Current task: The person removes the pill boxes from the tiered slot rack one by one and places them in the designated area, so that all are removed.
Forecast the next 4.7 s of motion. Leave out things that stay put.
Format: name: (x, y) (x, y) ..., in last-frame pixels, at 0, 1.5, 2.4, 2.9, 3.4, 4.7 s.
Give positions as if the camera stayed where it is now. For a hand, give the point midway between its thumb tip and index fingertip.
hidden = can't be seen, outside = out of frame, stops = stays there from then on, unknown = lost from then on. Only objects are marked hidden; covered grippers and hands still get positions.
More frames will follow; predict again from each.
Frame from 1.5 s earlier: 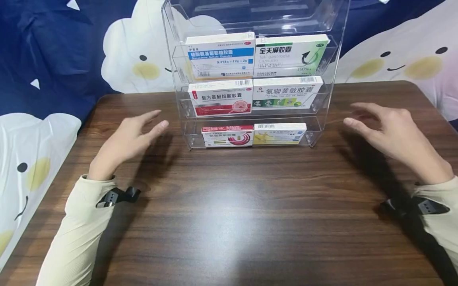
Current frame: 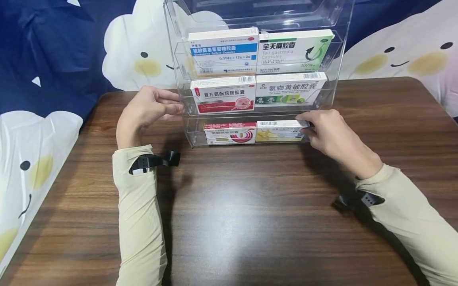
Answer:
small yellow and white pill box: (282, 132) (291, 123) (281, 155) (279, 157) stops
right hand: (306, 125) (323, 118) (306, 144) (305, 149) (287, 164) (270, 132)

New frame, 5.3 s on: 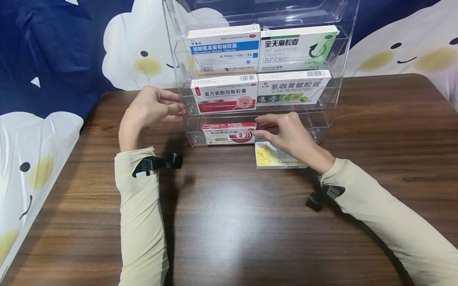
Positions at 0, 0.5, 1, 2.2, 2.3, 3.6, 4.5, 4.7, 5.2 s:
small white pill box with pink rings: (229, 133) (229, 133) (230, 132) (234, 127) (234, 127) (227, 150) (225, 158) stops
right hand: (260, 128) (256, 128) (258, 128) (265, 123) (265, 122) (256, 141) (252, 147) (250, 148) (245, 169)

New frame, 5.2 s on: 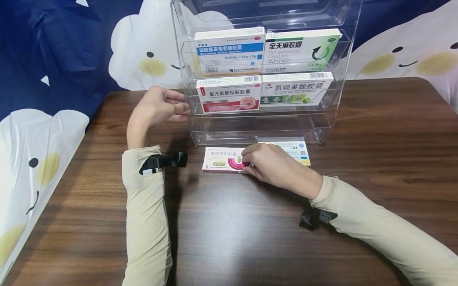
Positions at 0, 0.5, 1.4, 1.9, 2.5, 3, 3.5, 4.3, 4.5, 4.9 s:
white pill box with green cartoon strip: (296, 89) (296, 89) (296, 89) (296, 89) (296, 89) (294, 90) (296, 90) (318, 68) (319, 81) (313, 107)
right hand: (248, 168) (252, 165) (257, 148) (313, 94) (327, 79) (321, 80) (323, 82) (360, 64) (365, 70) (357, 95)

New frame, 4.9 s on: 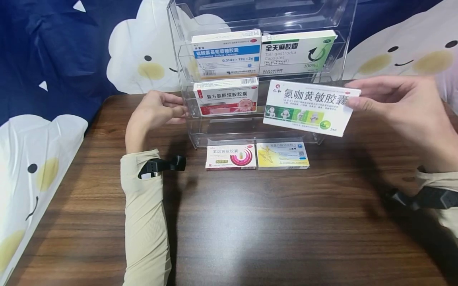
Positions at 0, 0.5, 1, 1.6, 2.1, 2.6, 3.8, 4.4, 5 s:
white pill box with green cartoon strip: (311, 108) (305, 141) (297, 173) (294, 187) (294, 186) stops
right hand: (353, 95) (340, 129) (327, 159) (318, 168) (319, 167) (308, 177) (292, 187) (275, 103) (261, 95)

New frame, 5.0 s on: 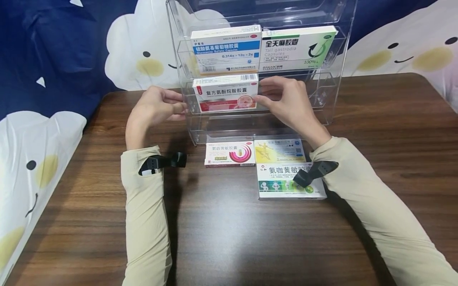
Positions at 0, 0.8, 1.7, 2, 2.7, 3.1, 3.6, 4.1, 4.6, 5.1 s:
red and white pill box: (226, 94) (235, 92) (242, 89) (243, 110) (230, 165) (224, 181) (225, 184) (227, 181) stops
right hand: (261, 91) (269, 92) (278, 88) (278, 109) (262, 155) (252, 169) (242, 196) (247, 189) (259, 199) (261, 192)

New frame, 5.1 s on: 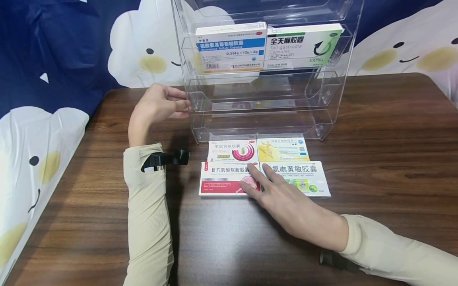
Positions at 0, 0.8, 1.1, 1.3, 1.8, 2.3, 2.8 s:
right hand: (264, 191) (306, 100) (324, 69) (333, 51) (339, 31) (337, 40) (340, 34)

